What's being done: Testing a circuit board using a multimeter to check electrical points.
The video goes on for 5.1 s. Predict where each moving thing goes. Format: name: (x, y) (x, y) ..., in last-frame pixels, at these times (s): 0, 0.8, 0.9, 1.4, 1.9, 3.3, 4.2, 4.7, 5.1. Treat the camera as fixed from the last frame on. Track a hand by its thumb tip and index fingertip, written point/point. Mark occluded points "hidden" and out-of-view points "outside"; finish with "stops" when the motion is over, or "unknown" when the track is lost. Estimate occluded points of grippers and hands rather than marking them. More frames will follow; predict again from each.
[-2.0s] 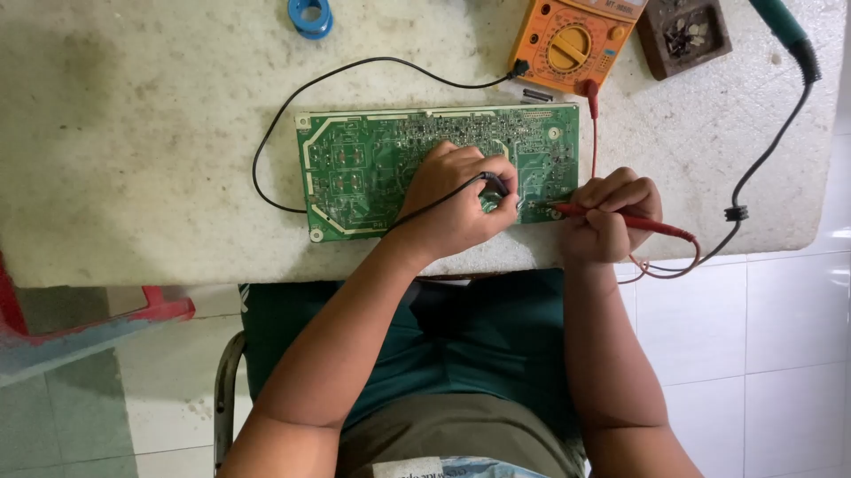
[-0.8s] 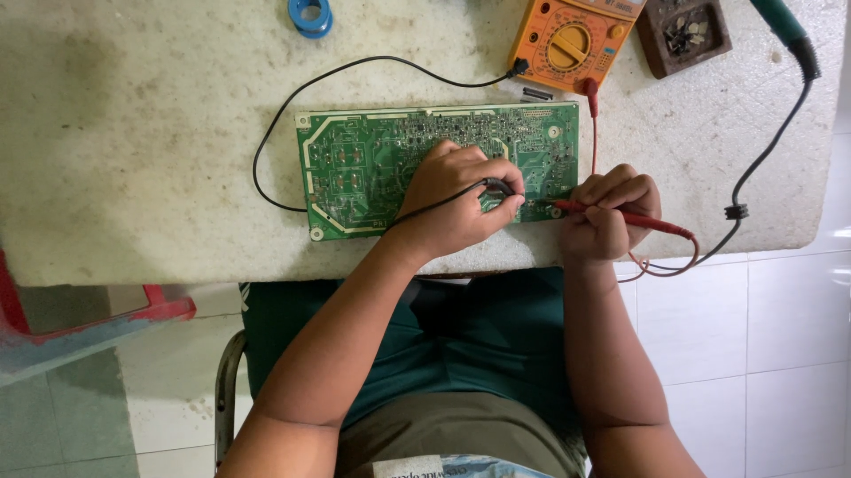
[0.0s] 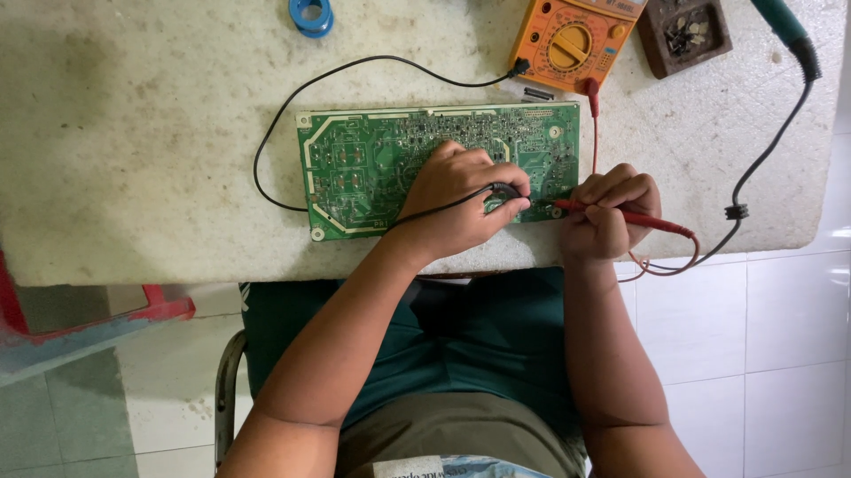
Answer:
red multimeter probe: (622, 216) (623, 216) (623, 216) (638, 210) (628, 238) stops
black multimeter probe: (505, 190) (505, 191) (505, 189) (507, 189) (505, 189) (506, 188) (502, 181) (502, 172) (504, 173)
left hand: (520, 203)/(518, 196) (522, 203)/(517, 196) (521, 201)/(518, 196) (523, 200)/(516, 195) (522, 200)/(516, 195) (523, 199)/(517, 194) (525, 188)/(523, 187) (524, 178)/(521, 172) (523, 179)/(520, 173)
right hand: (590, 214)/(615, 213) (589, 212)/(614, 212) (590, 211)/(614, 213) (616, 205)/(628, 197) (601, 220)/(620, 233) (588, 220)/(610, 231) stops

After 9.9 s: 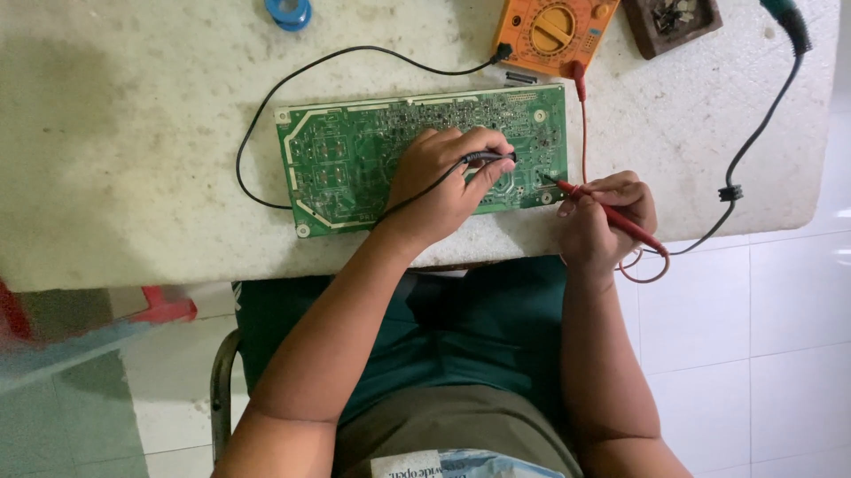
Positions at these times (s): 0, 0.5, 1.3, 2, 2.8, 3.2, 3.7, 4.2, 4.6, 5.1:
red multimeter probe: (609, 214) (608, 213) (608, 214) (608, 214) (620, 235) (622, 236) (621, 233) (620, 233) (623, 231) (614, 226)
right hand: (579, 196)/(598, 205) (579, 198)/(596, 204) (579, 195)/(598, 205) (579, 195)/(596, 203) (598, 212)/(616, 226) (595, 215)/(613, 226) (594, 214)/(615, 225) (594, 213)/(615, 224) (596, 212)/(614, 222) (585, 209)/(606, 218)

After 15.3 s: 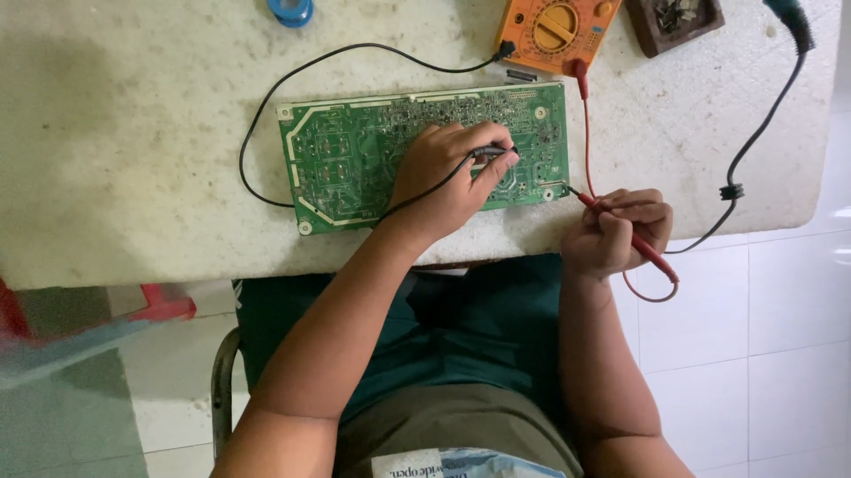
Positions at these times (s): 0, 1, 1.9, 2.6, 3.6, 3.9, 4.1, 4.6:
red multimeter probe: (626, 234) (626, 219) (604, 186) (603, 186) stops
black multimeter probe: (492, 151) (505, 145) (507, 147) (506, 147) (489, 125) stops
left hand: (513, 155)/(508, 152) (527, 143)/(530, 138) (528, 149)/(526, 147) (528, 148)/(527, 147) (513, 124)/(508, 119) stops
right hand: (606, 209)/(620, 223) (617, 204)/(629, 205) (588, 175)/(601, 178) (585, 174)/(597, 177) (582, 170)/(593, 170) stops

